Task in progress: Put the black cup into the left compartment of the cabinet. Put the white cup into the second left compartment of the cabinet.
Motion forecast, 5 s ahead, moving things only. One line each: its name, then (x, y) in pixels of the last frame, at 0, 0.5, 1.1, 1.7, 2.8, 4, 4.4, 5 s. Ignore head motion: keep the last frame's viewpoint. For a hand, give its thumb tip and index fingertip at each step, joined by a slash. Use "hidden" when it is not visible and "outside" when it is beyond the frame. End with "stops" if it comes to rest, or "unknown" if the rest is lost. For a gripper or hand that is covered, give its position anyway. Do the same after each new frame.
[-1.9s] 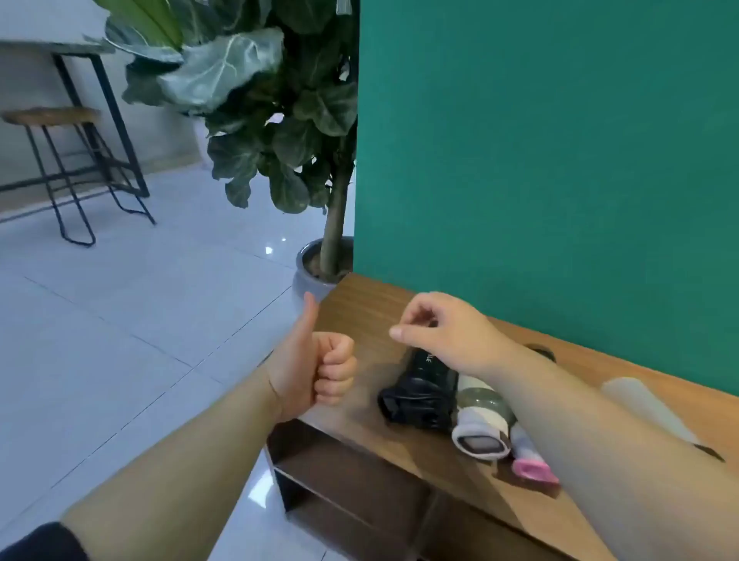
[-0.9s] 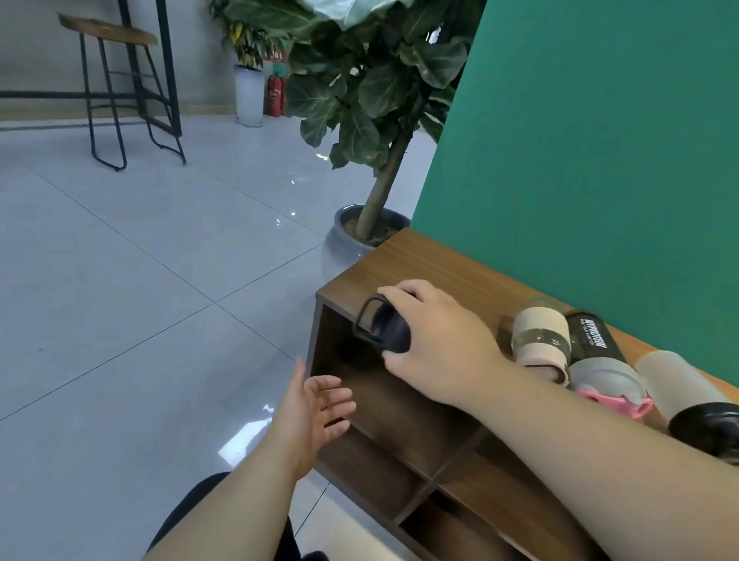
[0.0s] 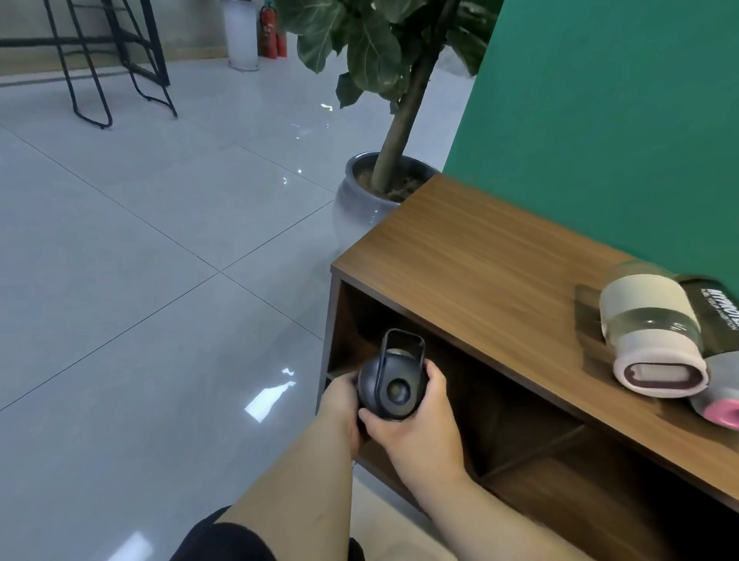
black bottle with loop lid: (390, 385) (386, 349) (379, 349) (376, 349) (375, 357) stops
white cup with cream sleeve: (651, 330) (651, 330) (651, 330) (651, 330) (644, 314) (464, 432) (460, 407) (457, 404)
left hand: (369, 374)/(386, 383) (317, 344)/(351, 362) (314, 341)/(343, 362) (314, 337)/(346, 360) (412, 396)/(449, 407) (413, 413)/(433, 429) (413, 381)/(451, 417) (409, 373)/(432, 417)
right hand: (352, 419)/(413, 357) (364, 354)/(412, 337) (355, 353)/(408, 333) (352, 359)/(410, 331) (620, 347)/(684, 308) (455, 442)/(514, 400) (444, 413)/(472, 384) (444, 409)/(467, 382)

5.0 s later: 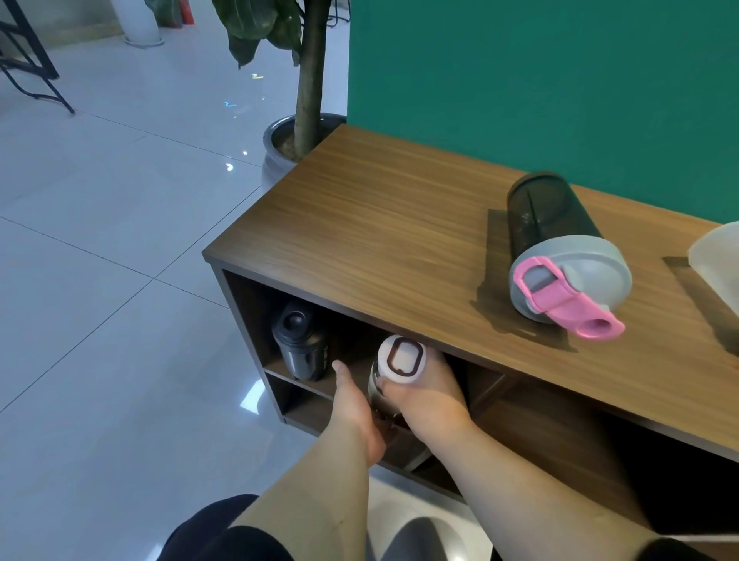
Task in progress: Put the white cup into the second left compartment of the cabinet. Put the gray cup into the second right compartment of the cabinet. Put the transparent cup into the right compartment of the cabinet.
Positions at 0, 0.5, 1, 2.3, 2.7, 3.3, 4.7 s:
gray shaker cup with pink cap: (562, 253) (562, 253) (608, 254) (525, 456) (525, 439) (508, 419) (549, 429)
translucent shaker cup with black lid: (719, 264) (719, 264) (719, 264) (719, 264) (719, 264) (719, 264) outside
left hand: (339, 352)/(380, 389) (352, 360)/(377, 406) (376, 395)/(408, 411) (492, 457)/(496, 472) (505, 444)/(534, 457) (490, 420)/(513, 439) (588, 432)/(622, 460)
right hand: (375, 383)/(399, 349) (417, 447)/(425, 372) (624, 316)/outside outside/(658, 466) (541, 494)/(606, 420) (527, 447)/(534, 419) outside

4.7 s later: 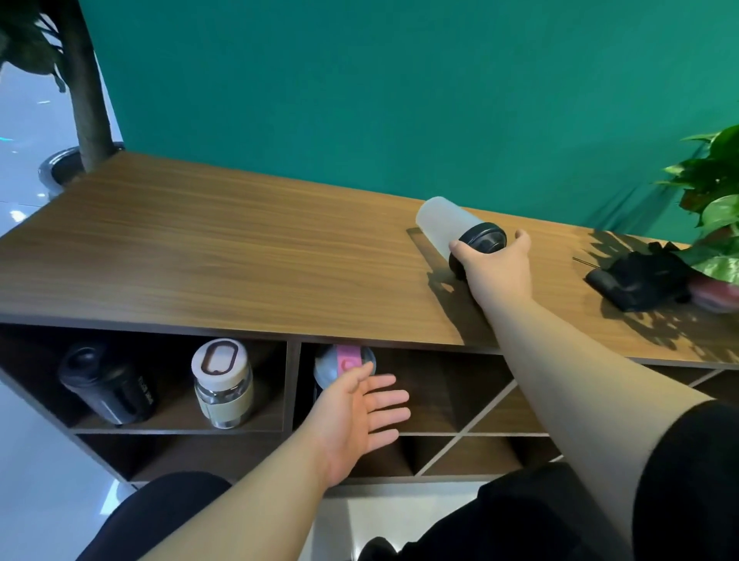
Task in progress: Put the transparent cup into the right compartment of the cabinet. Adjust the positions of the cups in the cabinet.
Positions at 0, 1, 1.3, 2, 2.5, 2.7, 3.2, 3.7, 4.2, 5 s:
translucent shaker cup with black lid: (461, 235) (415, 413) (416, 404) (418, 404) (421, 399) (421, 396) (420, 396) (424, 390) stops
left hand: (367, 367)/(395, 380) (392, 422)/(418, 418) (401, 424)/(423, 419) (403, 409)/(419, 410) (390, 413)/(392, 427) (393, 383)/(378, 378) (408, 375)/(397, 368) (372, 425)/(354, 415) (316, 360)/(317, 354) (184, 380)/(211, 384)
right hand: (453, 238)/(521, 228) (415, 443)/(441, 358) (416, 425)/(432, 363) (419, 413)/(424, 368) (424, 423)/(439, 360) (423, 412)/(440, 359) (422, 409)/(438, 357) (375, 450)/(382, 411) (340, 390)/(359, 346) (222, 432)/(245, 370)

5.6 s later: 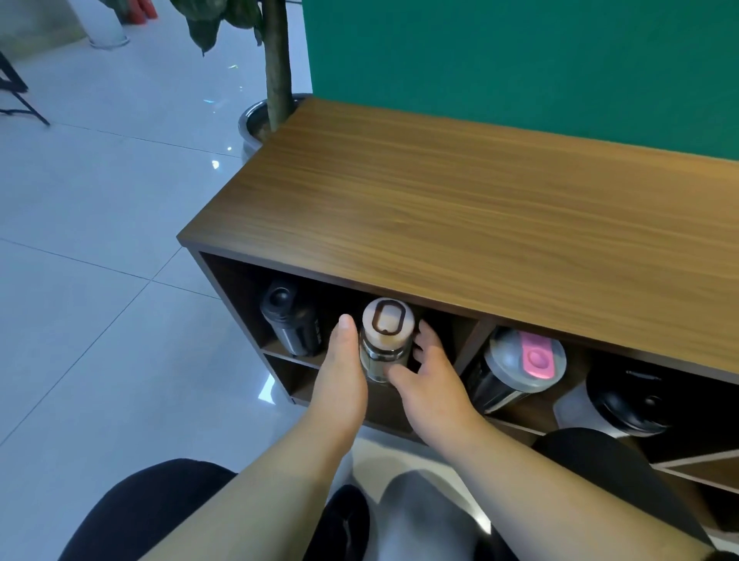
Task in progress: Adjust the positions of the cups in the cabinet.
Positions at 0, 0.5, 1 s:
left hand: (343, 316)/(365, 311) (226, 284)/(245, 298) (228, 276)/(256, 293)
right hand: (388, 367)/(407, 316) (295, 350)/(326, 307) (287, 331)/(316, 284)

